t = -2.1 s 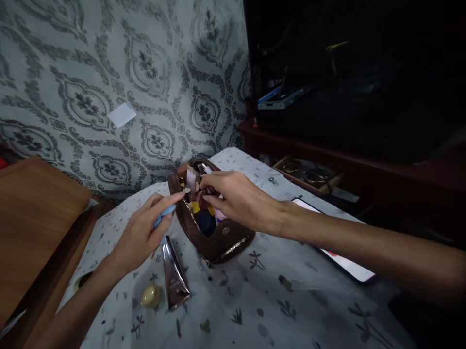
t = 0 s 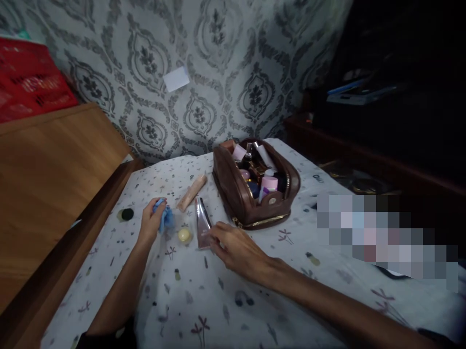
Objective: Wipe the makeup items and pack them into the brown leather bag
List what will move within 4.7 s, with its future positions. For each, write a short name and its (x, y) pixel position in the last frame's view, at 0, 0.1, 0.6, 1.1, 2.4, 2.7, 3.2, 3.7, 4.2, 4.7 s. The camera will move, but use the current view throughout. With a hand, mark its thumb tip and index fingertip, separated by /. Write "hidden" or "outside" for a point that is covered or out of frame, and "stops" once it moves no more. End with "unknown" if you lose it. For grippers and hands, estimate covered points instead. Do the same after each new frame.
blue cloth: (165, 216) (167, 221) (182, 232) (185, 230) (178, 239) (178, 241) (180, 237) (181, 233) hidden hidden
small jar with yellow lid: (184, 236) (184, 236) (189, 237) (194, 238) (193, 236) (190, 241) (193, 236) (196, 227) (278, 135) (245, 141)
left hand: (168, 200)/(168, 199) (170, 208)/(172, 207) (190, 228)/(190, 234) (185, 226)/(185, 216) (182, 231)/(187, 223) (182, 229)/(189, 228) (186, 233)/(190, 224) (184, 215)/(191, 216) (236, 150)/(252, 150) (228, 156)/(239, 163)
right hand: (214, 243)/(208, 244) (206, 242)/(201, 243) (189, 251)/(192, 236) (189, 250)/(193, 233) (187, 244)/(191, 230) (187, 249)/(187, 235) (190, 241)/(193, 230) (198, 229)/(198, 221) (279, 136)/(276, 131) (248, 142)/(246, 136)

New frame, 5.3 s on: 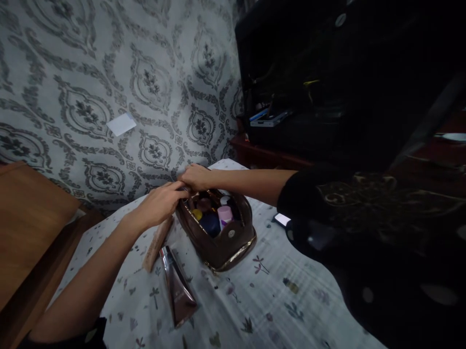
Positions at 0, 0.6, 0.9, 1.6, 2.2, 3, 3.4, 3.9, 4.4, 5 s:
blue cloth: hidden hidden hidden (71, 304) (138, 332) (150, 328) outside outside outside (152, 330)
jar with dark green lid: (68, 307) (68, 307) (68, 307) (121, 301) (171, 296) (180, 317) (163, 326) (159, 316) (156, 318) (161, 285)
left hand: (176, 198)/(193, 200) (178, 196)/(194, 197) (173, 198)/(188, 189) (73, 305)/(74, 291) (140, 303)/(151, 297) (152, 331)/(154, 322) (131, 305)/(140, 321) (129, 315)/(154, 300) (137, 309)/(149, 301) (143, 279)/(155, 272)
right hand: (190, 188)/(186, 186) (189, 181)/(186, 181) (189, 174)/(186, 175) outside outside/(140, 291) (162, 342)/(155, 280) outside/(137, 306) outside/(134, 310) outside/(138, 316) (146, 324)/(155, 280)

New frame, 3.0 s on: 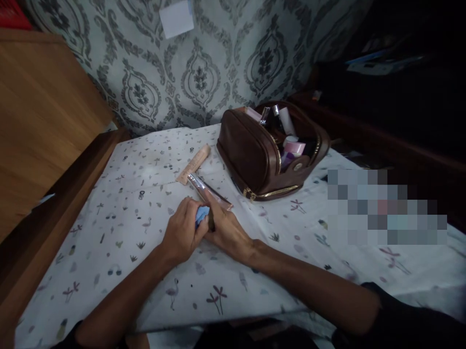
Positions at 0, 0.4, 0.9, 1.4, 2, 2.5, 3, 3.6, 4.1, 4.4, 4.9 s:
blue cloth: (202, 213) (184, 224) (190, 234) (189, 230) (201, 216) (234, 174) hidden hidden hidden hidden hidden
jar with dark green lid: (210, 222) (196, 224) (205, 215) (210, 218) (231, 192) (294, 145) (333, 133) (283, 118) (279, 123) (277, 126) (273, 131)
left hand: (205, 215)/(204, 211) (187, 194)/(190, 208) (191, 197)/(202, 200) (197, 196)/(196, 199) (197, 181)/(208, 179) (251, 122)/(249, 141) (266, 116)/(271, 118) (261, 118)/(262, 125) (259, 119)/(262, 125) (258, 120)/(260, 126) (260, 119)/(265, 125)
right hand: (202, 228)/(203, 187) (194, 234)/(191, 197) (191, 230)/(193, 196) (195, 232)/(195, 202) (208, 206)/(220, 179) (261, 164)/(276, 136) (308, 146)/(311, 125) (279, 130)/(277, 119) (261, 137)/(254, 133) (270, 129)/(262, 128) (306, 153)/(299, 161)

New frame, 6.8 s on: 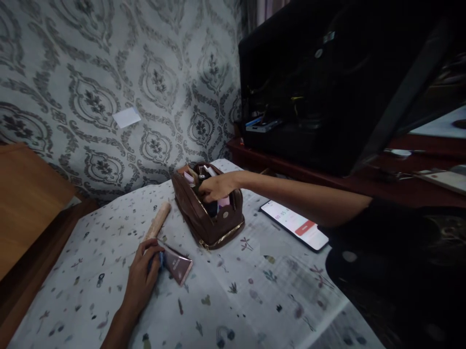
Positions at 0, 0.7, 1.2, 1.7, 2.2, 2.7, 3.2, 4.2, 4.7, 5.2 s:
left hand: (157, 255)/(164, 251) (157, 254)/(163, 252) (157, 256)/(164, 252) (158, 256)/(164, 252) (159, 256)/(165, 252) (158, 254)/(164, 250) (210, 230)/(223, 214) (211, 230)/(217, 226) (206, 228)/(215, 223) (205, 230)/(215, 224)

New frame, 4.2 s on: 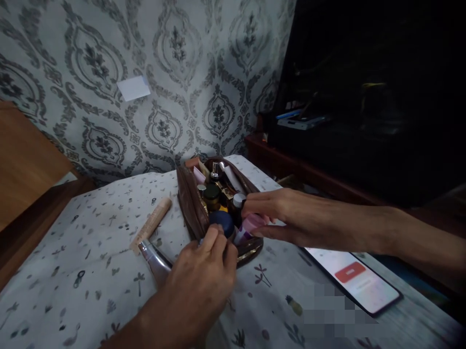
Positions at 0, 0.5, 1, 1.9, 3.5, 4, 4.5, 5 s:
left hand: (221, 258)/(228, 250) (215, 254)/(227, 246) (212, 256)/(226, 246) (209, 259)/(226, 244) (207, 259)/(225, 244) (206, 258)/(224, 243) (207, 258)/(224, 247) (211, 255)/(222, 251)
right hand: (250, 230)/(258, 232) (238, 218)/(241, 220) unknown

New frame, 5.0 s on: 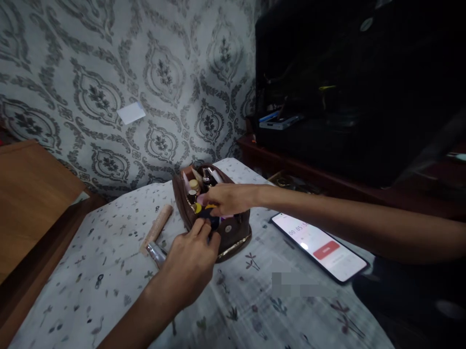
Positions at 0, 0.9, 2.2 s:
left hand: (203, 245)/(213, 242) (193, 253)/(204, 239) (126, 245)/(134, 240)
right hand: (213, 213)/(208, 213) (217, 232)/(207, 215) (200, 198)/(205, 207)

